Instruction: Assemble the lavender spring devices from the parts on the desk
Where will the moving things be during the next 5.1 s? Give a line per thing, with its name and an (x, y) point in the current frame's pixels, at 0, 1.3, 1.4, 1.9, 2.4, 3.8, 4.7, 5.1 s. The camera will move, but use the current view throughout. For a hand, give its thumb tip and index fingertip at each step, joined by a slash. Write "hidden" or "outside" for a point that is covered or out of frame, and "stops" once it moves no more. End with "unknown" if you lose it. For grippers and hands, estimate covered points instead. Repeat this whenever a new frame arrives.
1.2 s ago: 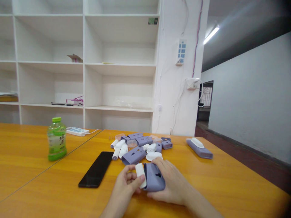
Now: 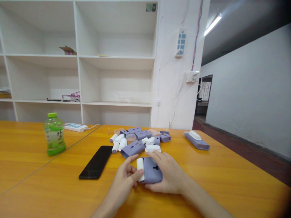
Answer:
lavender plastic housing: (152, 170) (148, 172) (149, 172) (152, 174) (153, 176) (156, 182) hidden hidden
white roller: (140, 169) (140, 169) (140, 169) (139, 172) (140, 175) (144, 179) (154, 154) (152, 158)
left hand: (147, 169)/(142, 160) (150, 173)/(145, 162) (153, 178)/(144, 158) (158, 185)/(142, 163) (157, 188)/(143, 166) (150, 174)/(143, 179) (145, 167)/(144, 194) (145, 166)/(145, 186)
right hand: (149, 188)/(145, 156) (148, 185)/(144, 156) (149, 185)/(145, 156) (148, 192)/(143, 157) (147, 194)/(142, 160) (151, 189)/(146, 163) (161, 163)/(158, 144) (160, 167)/(156, 147)

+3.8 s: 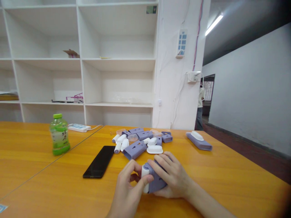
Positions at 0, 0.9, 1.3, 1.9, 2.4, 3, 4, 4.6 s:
lavender plastic housing: (156, 178) (164, 156) (163, 160) (189, 143) (179, 145) (177, 145) (167, 155) (166, 155)
white roller: (145, 177) (155, 153) (154, 158) (183, 138) (172, 141) (170, 140) (158, 150) (157, 151)
clear plastic cap: (133, 137) (133, 137) (133, 137) (133, 137) (134, 137) (134, 134) (151, 146) (156, 170)
left hand: (151, 173)/(145, 178) (146, 166)/(146, 192) (147, 165)/(147, 185) (106, 167)/outside (136, 135)/(133, 133) (136, 135)/(132, 134) (152, 153)/(150, 146) (156, 163)/(152, 155)
right hand: (153, 188)/(148, 162) (163, 162)/(160, 144) (162, 167)/(158, 146) (184, 143)/(188, 132) (175, 148)/(178, 136) (173, 150)/(175, 136) (161, 164)/(163, 143) (160, 163)/(162, 144)

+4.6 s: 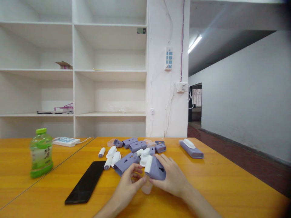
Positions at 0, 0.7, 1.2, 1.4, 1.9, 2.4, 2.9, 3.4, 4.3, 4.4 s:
lavender plastic housing: (157, 169) (156, 172) (155, 175) (156, 174) (155, 172) (156, 168) (182, 178) (175, 180) (172, 180) (172, 180)
white roller: (148, 165) (147, 168) (146, 170) (147, 170) (148, 165) (150, 161) (173, 161) hidden hidden hidden
clear plastic cap: (147, 187) (140, 170) (145, 171) (147, 170) (147, 166) (150, 162) (173, 161) (173, 161) hidden hidden
left hand: (147, 179)/(144, 170) (138, 178)/(143, 166) (139, 184)/(150, 174) (141, 189)/(149, 166) (141, 203)/(147, 166) (147, 191)/(148, 163) (145, 191)/(151, 167) (140, 179)/(145, 166) (136, 150)/(137, 146) (135, 145)/(135, 144)
right hand: (151, 178)/(153, 157) (153, 186)/(151, 158) (151, 192)/(149, 159) (150, 188)/(148, 156) (151, 186)/(148, 156) (152, 176)/(153, 153) (173, 161)/(180, 160) (171, 160)/(172, 161) (173, 158)/(173, 164) (173, 157)/(172, 158)

